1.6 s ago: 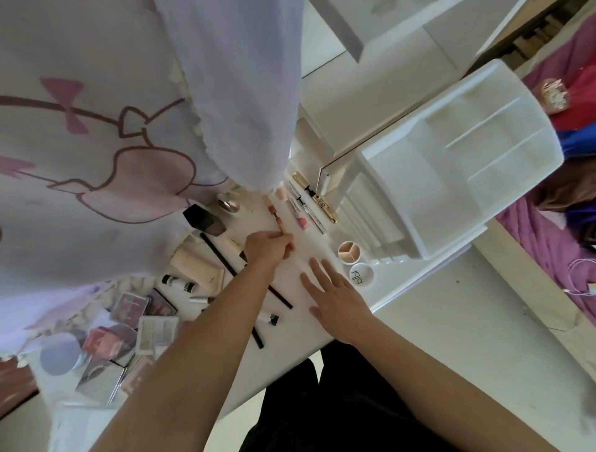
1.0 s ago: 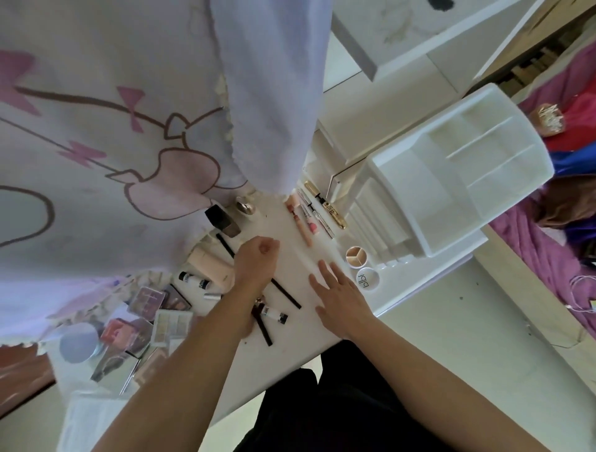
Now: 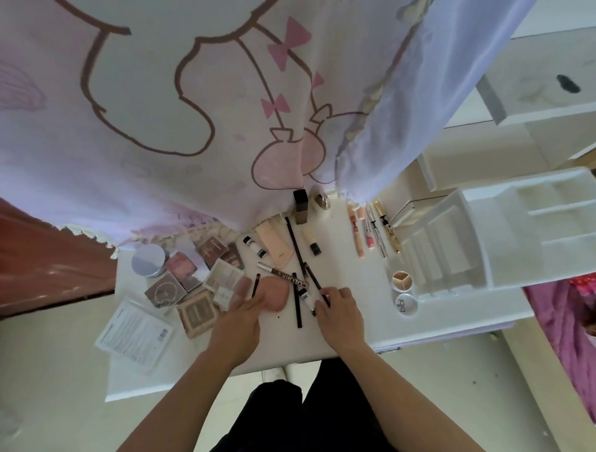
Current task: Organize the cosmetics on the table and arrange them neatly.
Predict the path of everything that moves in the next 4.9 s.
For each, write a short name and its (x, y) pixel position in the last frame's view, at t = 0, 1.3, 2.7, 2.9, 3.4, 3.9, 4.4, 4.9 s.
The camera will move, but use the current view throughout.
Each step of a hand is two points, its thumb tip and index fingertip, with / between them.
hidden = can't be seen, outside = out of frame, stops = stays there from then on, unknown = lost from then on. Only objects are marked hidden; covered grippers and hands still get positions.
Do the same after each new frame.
brown lettered lip gloss with silver cap: (280, 274) (278, 279) (258, 272) (267, 272) (314, 256) (343, 222) (339, 238) (339, 238)
left hand: (250, 319)/(265, 296) (249, 253)/(248, 262) (221, 236)/(229, 240) (222, 232)/(229, 236) (285, 213)/(287, 219) (295, 291)/(288, 272) (287, 297)/(280, 284) (253, 334)/(236, 328)
right hand: (318, 300)/(322, 291) (282, 292)/(292, 290) (283, 282)/(267, 300) (282, 295)/(285, 288) (333, 283)/(334, 280) (350, 245)/(349, 245) (345, 269)/(348, 264) (300, 292)/(300, 282)

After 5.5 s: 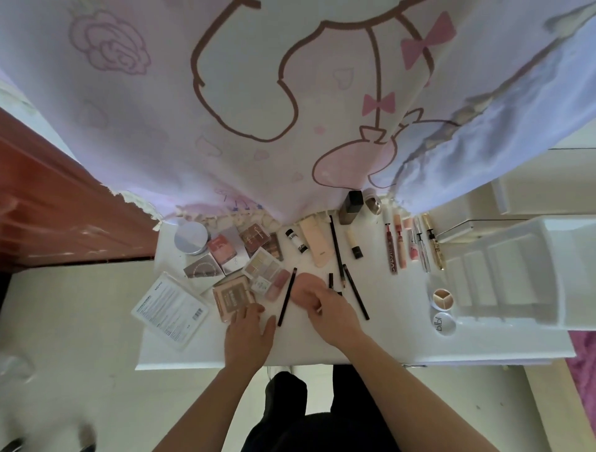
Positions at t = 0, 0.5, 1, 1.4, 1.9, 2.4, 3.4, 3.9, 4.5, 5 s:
small white tube with black ends: (296, 240) (302, 239) (281, 270) (313, 274) (327, 265) (327, 260) (344, 269) (355, 260) (380, 250) (370, 239)
left hand: (273, 319)/(264, 313) (268, 328)/(269, 312) (252, 272)/(257, 265) (299, 260)/(305, 261) (315, 242)/(321, 261) (311, 237)/(318, 249) (330, 240)/(333, 256) (350, 222)/(345, 233) (404, 250)/(391, 251) (389, 238)/(386, 248)
right hand: (311, 306)/(308, 286) (307, 262)/(298, 245) (287, 275)/(286, 267) (334, 260)/(322, 259) (347, 259)/(336, 268) (338, 273)/(345, 257) (355, 288)/(359, 274) (372, 283)/(376, 269) (395, 268)/(402, 258) (393, 294)/(406, 266)

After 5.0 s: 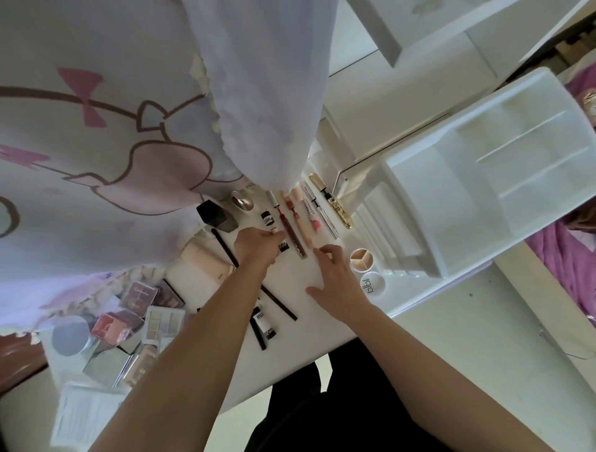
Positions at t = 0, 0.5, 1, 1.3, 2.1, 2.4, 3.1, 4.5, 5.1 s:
black eyeliner pen: (257, 332) (257, 332) (257, 332) (257, 332) (257, 332) (247, 318) (231, 305) (148, 327) (188, 329)
short black eyeliner cap: hidden hidden hidden hidden hidden hidden hidden (156, 395) (156, 374)
left hand: (282, 230)/(282, 245) (244, 243)/(247, 264) (165, 368)/(167, 365) (179, 405)/(167, 379) (171, 389)/(144, 375) (171, 387)/(143, 372) (164, 379)/(151, 373) (73, 347)/(96, 337) (131, 383)/(145, 371)
right hand: (310, 288)/(315, 249) (323, 285)/(334, 253) (247, 335)/(249, 307) (211, 359)/(209, 330) (210, 366)/(198, 341) (244, 334)/(243, 296) (229, 317)/(226, 300) (168, 375)/(174, 349) (185, 354)/(188, 344)

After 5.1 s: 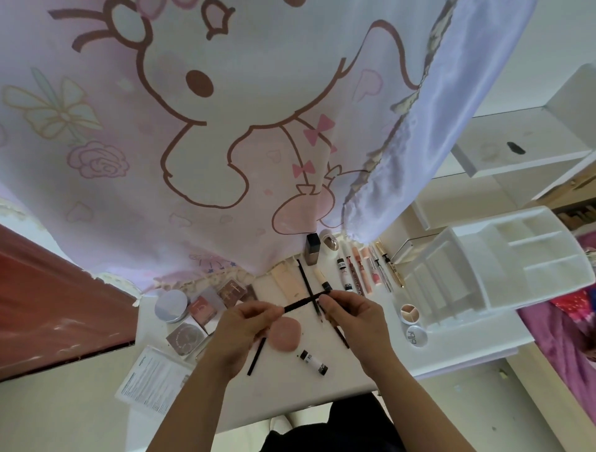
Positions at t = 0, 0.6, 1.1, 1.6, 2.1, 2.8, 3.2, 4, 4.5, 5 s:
small white tube with black ends: (313, 363) (313, 363) (313, 363) (313, 363) (313, 363) (315, 341) (326, 330) (324, 322) (362, 319) (379, 311)
black eyeliner pen: (300, 304) (356, 314) (386, 313) (390, 316) stops
short black eyeliner cap: (323, 294) (394, 316) (408, 318) (403, 312) (398, 316) stops
left hand: (281, 310)/(282, 311) (357, 326)/(355, 327) (391, 324)/(391, 330) (348, 309)/(349, 310) (292, 360)/(297, 350) (295, 327)/(307, 338) (308, 304)/(311, 340) (300, 300)/(302, 331) (338, 302)/(336, 305) (366, 295)/(358, 297)
right hand: (323, 300)/(323, 296) (400, 318)/(391, 321) (412, 321)/(404, 316) (407, 315)/(405, 320) (333, 369)/(342, 349) (325, 338)/(317, 343) (324, 332)/(331, 313) (335, 322)/(331, 317) (365, 329)/(367, 316) (378, 331)/(381, 324)

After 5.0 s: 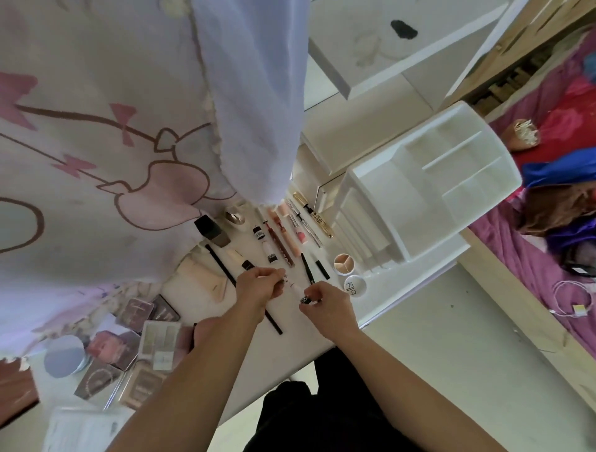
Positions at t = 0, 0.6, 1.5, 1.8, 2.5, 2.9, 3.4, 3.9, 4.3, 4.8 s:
small white tube with black ends: (295, 290) (314, 290) (299, 287) stops
short pink lip tint tube: (191, 341) (191, 341) (191, 341) (191, 341) (185, 361) (172, 380) (151, 361) (166, 394) (149, 394) (250, 343)
left hand: (285, 270)/(278, 274) (273, 271)/(277, 278) (195, 393)/(183, 379) (188, 392)/(180, 380) (169, 403)/(172, 389) (150, 384)/(165, 380) (110, 351)/(163, 362) (108, 384)/(151, 407) (56, 431)/(117, 416) (180, 369)/(215, 369)
right hand: (304, 305)/(306, 298) (317, 303)/(325, 300) (229, 344)/(225, 317) (197, 341)/(185, 321) (209, 351)/(193, 345) (176, 375)/(189, 367) (160, 344)/(153, 349) (139, 436)/(164, 385) (140, 417)/(157, 371) (280, 317)/(247, 337)

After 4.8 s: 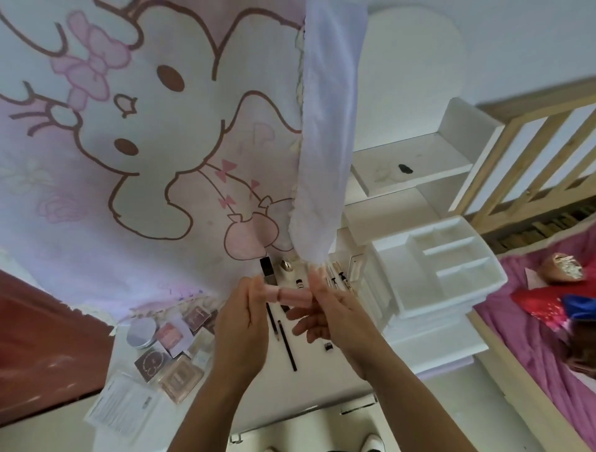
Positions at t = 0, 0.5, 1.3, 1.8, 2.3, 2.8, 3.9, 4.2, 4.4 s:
short pink lip tint tube: (288, 295) (304, 303) (260, 311) (287, 312) (294, 312) (307, 320) (321, 334) stops
left hand: (257, 283)/(267, 302) (282, 288)/(294, 306) (237, 283)/(246, 309) (274, 292)/(279, 311) (285, 288)/(285, 312) (300, 295)/(298, 318) (322, 312)/(315, 320) (280, 311)/(281, 317) (256, 338)/(252, 336)
right hand: (307, 275)/(286, 293) (318, 292)/(303, 299) (275, 302)/(263, 312) (299, 309)/(293, 311) (304, 313)/(298, 316) (310, 323)/(314, 324) (324, 340)/(325, 335) (324, 342)/(335, 336) (301, 350)/(310, 340)

